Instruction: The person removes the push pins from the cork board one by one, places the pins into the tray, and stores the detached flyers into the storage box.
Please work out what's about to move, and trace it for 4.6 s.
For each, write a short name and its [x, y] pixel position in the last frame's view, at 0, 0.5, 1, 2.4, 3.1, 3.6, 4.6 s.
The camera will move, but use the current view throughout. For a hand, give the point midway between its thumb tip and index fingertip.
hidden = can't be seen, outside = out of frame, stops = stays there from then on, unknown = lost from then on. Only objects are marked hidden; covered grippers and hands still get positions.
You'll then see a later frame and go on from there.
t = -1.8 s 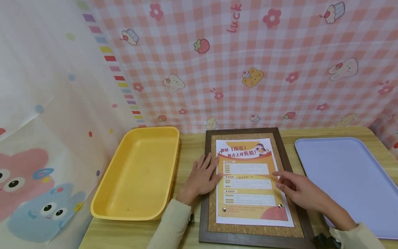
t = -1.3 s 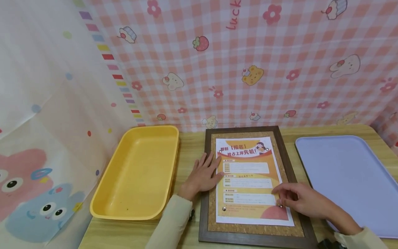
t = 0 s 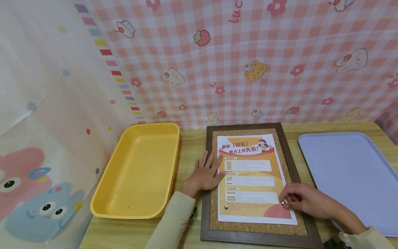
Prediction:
small metal push pin: [283, 203] [283, 203] [284, 203] [284, 203] [284, 196] [286, 188] [295, 168]
right hand: [276, 200] [277, 201] [278, 200] [279, 199] [277, 191] [279, 183] [291, 166]

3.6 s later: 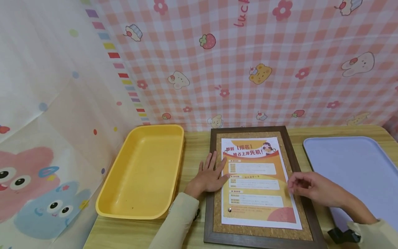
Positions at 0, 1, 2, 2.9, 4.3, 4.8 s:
small metal push pin: [291, 192] [300, 172] [316, 161] [319, 159] [318, 160] [316, 158]
right hand: [284, 186] [296, 169] [310, 157] stops

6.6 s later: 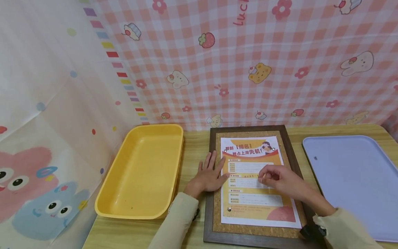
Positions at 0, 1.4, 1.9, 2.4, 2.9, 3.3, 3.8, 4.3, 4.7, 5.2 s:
right hand: [256, 177] [228, 205] [226, 205] [226, 207] stops

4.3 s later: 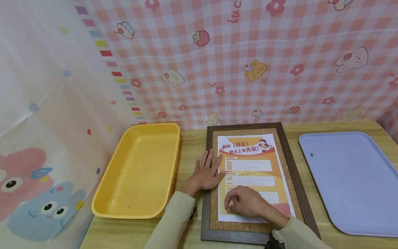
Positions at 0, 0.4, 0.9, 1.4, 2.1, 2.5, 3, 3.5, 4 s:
small metal push pin: [227, 208] [228, 208] [228, 209] [228, 208] [238, 201] [242, 198] [252, 189] [267, 181] [281, 172]
right hand: [224, 206] [224, 206] [225, 207] [225, 205] [236, 196] [240, 192] [249, 184] [263, 177] [276, 169]

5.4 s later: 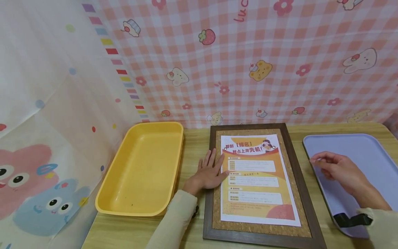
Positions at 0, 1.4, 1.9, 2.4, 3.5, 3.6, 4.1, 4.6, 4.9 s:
small metal push pin: [312, 162] [320, 160] stops
right hand: [304, 159] [313, 157] stops

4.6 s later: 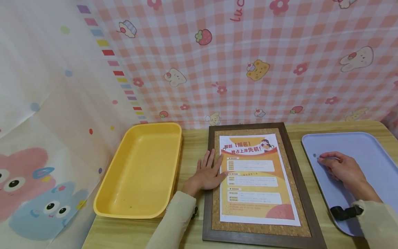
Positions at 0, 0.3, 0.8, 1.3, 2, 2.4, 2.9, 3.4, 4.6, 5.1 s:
right hand: [311, 156] [311, 156] [304, 150] [289, 145] [280, 143] [275, 142] [270, 142] [269, 144] stops

